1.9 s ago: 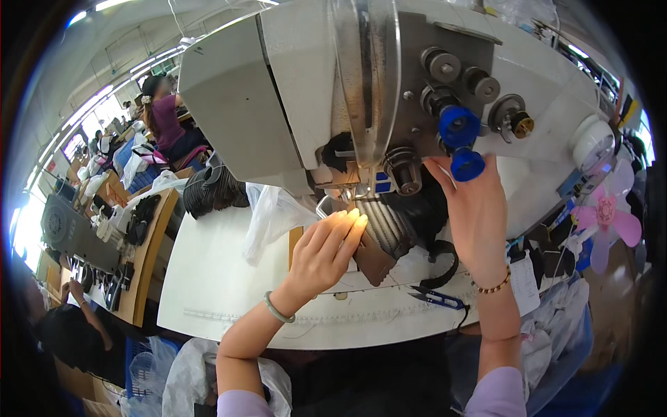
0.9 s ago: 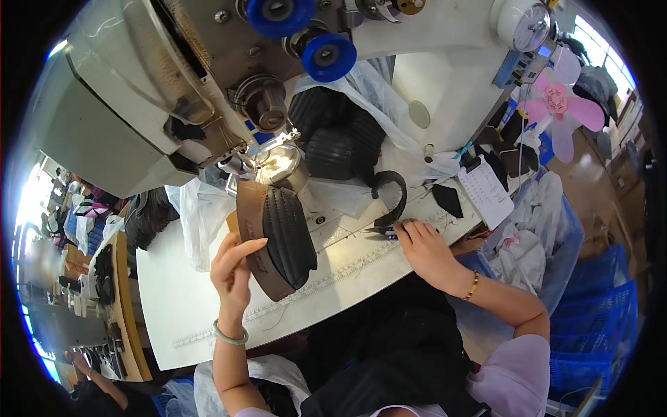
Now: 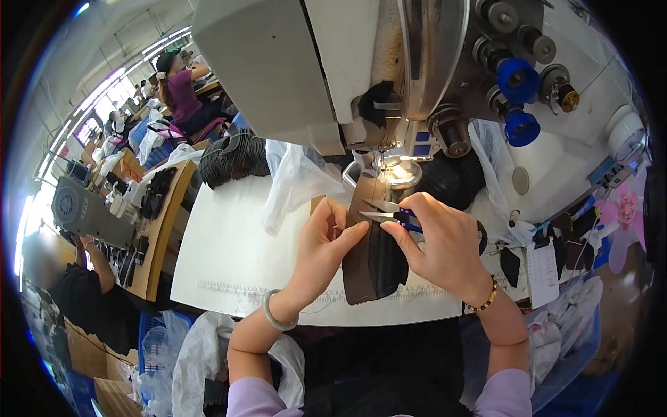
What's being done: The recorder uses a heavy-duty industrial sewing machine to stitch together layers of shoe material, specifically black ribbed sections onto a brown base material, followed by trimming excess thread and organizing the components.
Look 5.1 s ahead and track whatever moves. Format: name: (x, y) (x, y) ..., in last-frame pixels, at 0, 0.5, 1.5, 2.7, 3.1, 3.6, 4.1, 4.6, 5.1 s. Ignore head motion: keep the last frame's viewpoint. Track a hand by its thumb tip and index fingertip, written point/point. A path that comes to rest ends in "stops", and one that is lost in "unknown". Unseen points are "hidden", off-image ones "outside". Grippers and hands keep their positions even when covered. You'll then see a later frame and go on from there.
black ribbed shoe piece with brown band: (373, 248) (367, 241) (336, 214) (304, 232) stops
blue-handled thread snips: (394, 215) (420, 210) (424, 204) (421, 192) (512, 225) (406, 231) (414, 219) (436, 214) (464, 158)
rounded metal bobbin cover: (403, 175) (403, 175) (403, 175) (406, 179) (441, 184) stops
left hand: (363, 223)/(340, 224) (354, 214)/(367, 217) (335, 258)/(365, 238) (276, 229)/(269, 218) (327, 226)/(325, 222) (351, 233)/(351, 228) (347, 226)/(346, 221) (371, 215)/(376, 201) (397, 201)/(380, 171)
right hand: (390, 222)/(414, 211) (406, 212)/(425, 206) (438, 215)/(433, 193) (390, 194)/(400, 166) (485, 200)/(482, 198) (402, 208)/(384, 223) (398, 212)/(403, 192) (412, 201)/(410, 191) (441, 145)/(433, 151)

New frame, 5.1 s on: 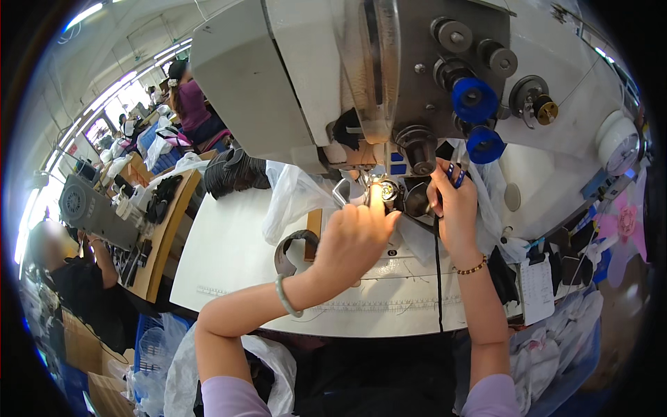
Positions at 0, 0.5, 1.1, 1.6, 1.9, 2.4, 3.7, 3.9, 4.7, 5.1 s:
black ribbed shoe piece with brown band: (296, 246) (296, 246) (296, 246) (296, 246) (296, 246) (296, 246) (296, 246) (304, 252) (305, 272) (373, 245)
blue-handled thread snips: (455, 175) (434, 161) (441, 167) (462, 163) (436, 169) (425, 183) (474, 318) (470, 234) (442, 278) (448, 276)
curved black shoe piece: (502, 279) (502, 279) (502, 279) (502, 279) (502, 279) (502, 279) (465, 269) (462, 227) (443, 209) hidden
left hand: (388, 217)/(372, 188) (324, 165)/(325, 162) (354, 164)/(359, 164) (341, 165)/(344, 170) (365, 208)/(356, 200) (349, 209)/(350, 197) (254, 241)/(267, 269) (275, 240)/(295, 258) (327, 281)/(330, 259) (368, 243)/(367, 220)
right hand: (432, 163)/(425, 168) (412, 155)/(409, 160) (421, 165)/(422, 175) (442, 149)/(432, 176) (425, 184)/(411, 178) (402, 202)/(396, 183) (476, 307)/(469, 284) (462, 239)/(461, 213) (427, 317)/(443, 272) (390, 264)/(385, 227)

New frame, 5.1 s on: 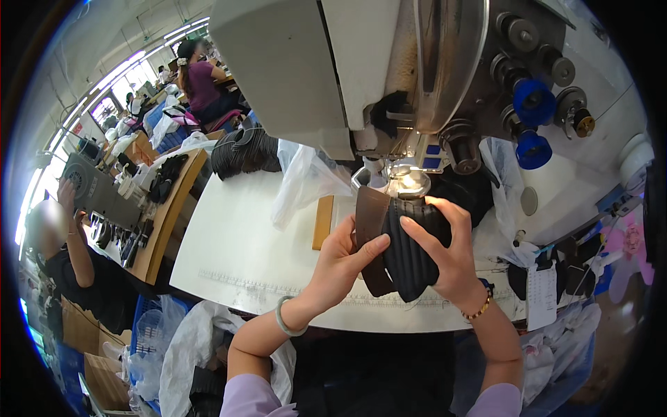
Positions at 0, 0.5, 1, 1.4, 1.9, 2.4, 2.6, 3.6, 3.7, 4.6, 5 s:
black ribbed shoe piece with brown band: (401, 243) (415, 223) (421, 220) (419, 223) (420, 219) (421, 224) (419, 226) (416, 220) (416, 217) stops
left hand: (384, 236)/(384, 211) (364, 230)/(383, 209) (373, 222)/(388, 202) (374, 227)/(389, 206) (375, 219)/(391, 202) (374, 221)/(388, 206) (374, 222)/(389, 206) (376, 220)/(391, 203) (376, 220)/(391, 204) (384, 220)/(402, 202) (381, 220)/(399, 200)
right hand: (404, 258)/(404, 221) (417, 233)/(409, 198) (419, 232)/(420, 211) (416, 230)/(418, 211) (420, 227)/(423, 212) (415, 240)/(421, 224) (416, 237)/(421, 222) (420, 232)/(420, 214) (419, 230)/(419, 211) (607, 288)/(608, 280) unknown

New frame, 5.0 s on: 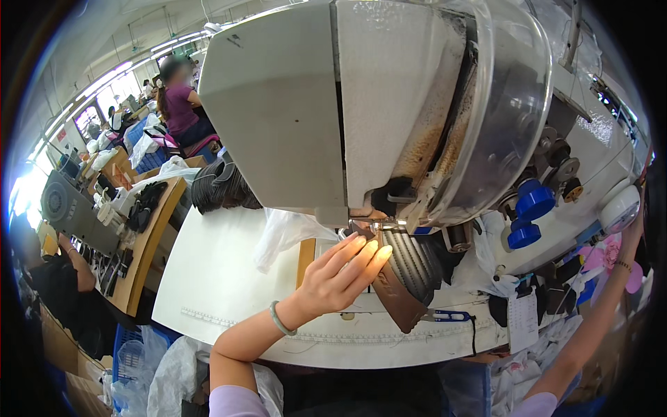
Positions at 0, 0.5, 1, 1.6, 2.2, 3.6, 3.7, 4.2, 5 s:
black ribbed shoe piece with brown band: (406, 275) (408, 275) (407, 277) (396, 272) (402, 281) (394, 272) (395, 275) (397, 274) (392, 268)
left hand: (367, 268)/(385, 250) (363, 266)/(386, 247) (363, 265)/(386, 249) (355, 263)/(367, 241) (356, 275)/(377, 260) (354, 283)/(380, 260) (355, 283)/(380, 262) (359, 277)/(379, 258) (359, 281)/(382, 263)
right hand: (641, 197)/(635, 186) (632, 200)/(631, 190) (632, 222)/(634, 213) (405, 280)/(398, 262) (405, 282)/(398, 266) (405, 268)/(397, 263) (403, 273)/(395, 264) (401, 276)/(397, 262) (408, 269)/(397, 262)

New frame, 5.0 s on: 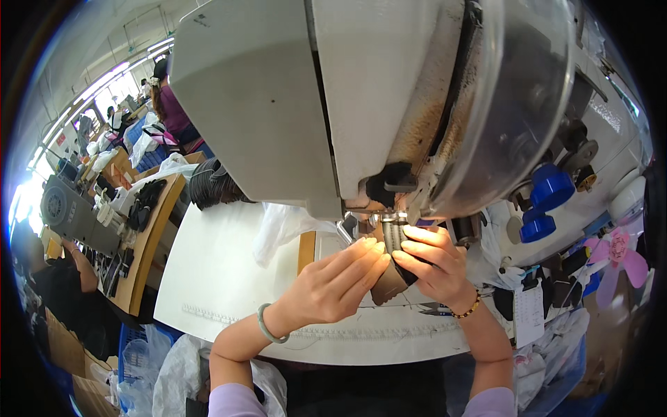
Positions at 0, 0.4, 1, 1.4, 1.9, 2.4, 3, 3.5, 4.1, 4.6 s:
black ribbed shoe piece with brown band: (392, 261) (390, 255) (390, 243) (391, 245) (391, 235) (390, 234) (403, 236) (398, 233) (399, 221) (398, 220)
left hand: (357, 275)/(381, 256) (357, 268)/(377, 243) (363, 253)/(371, 235) (360, 275)/(383, 255) (356, 257)/(373, 243) (362, 252)/(373, 247) (363, 257)/(376, 251) (363, 250)/(372, 240) (366, 242)/(368, 232) (366, 237)/(365, 231)
right hand: (409, 262)/(397, 254) (410, 257)/(396, 244) (397, 252)/(394, 247) (396, 259)/(395, 255) (393, 252)/(398, 252) (394, 248)/(393, 238) (401, 256)/(408, 235) (398, 248)/(405, 230) (406, 230)/(412, 214) (407, 228)/(411, 210)

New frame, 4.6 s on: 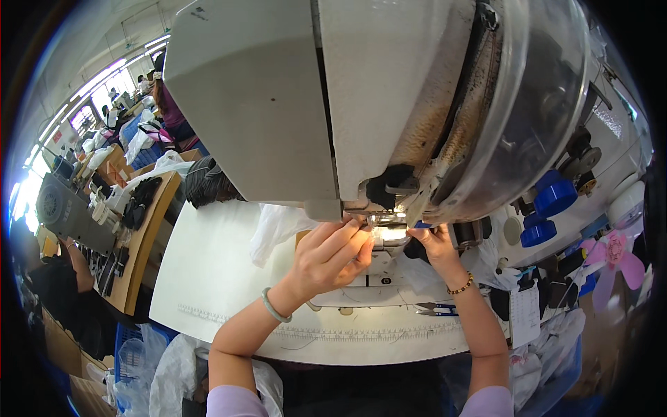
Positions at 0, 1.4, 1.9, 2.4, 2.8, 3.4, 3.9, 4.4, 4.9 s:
black ribbed shoe piece with brown band: (396, 222) (435, 296) (370, 315) (308, 312) (305, 320) (325, 333) (334, 332) (212, 276) (214, 276)
blue-handled thread snips: (438, 310) hidden (432, 317) (443, 320) (436, 314) (371, 313) (370, 306) (446, 309) (444, 310)
left hand: (364, 239)/(364, 233) (417, 290)/(423, 281) (351, 304)/(357, 295) (292, 306)/(304, 306) (303, 312)/(326, 289) (333, 322)/(342, 321) (337, 323)/(350, 312) (212, 286)/(213, 282) (216, 287)/(217, 296)
right hand: (405, 230)/(409, 211) (441, 346)/(442, 350) (439, 327)/(441, 314) (423, 332)/(422, 321) (448, 322)/(448, 308) (358, 325)/(365, 303) (360, 314)/(364, 301) (449, 301)/(459, 287) (436, 244)/(445, 223)

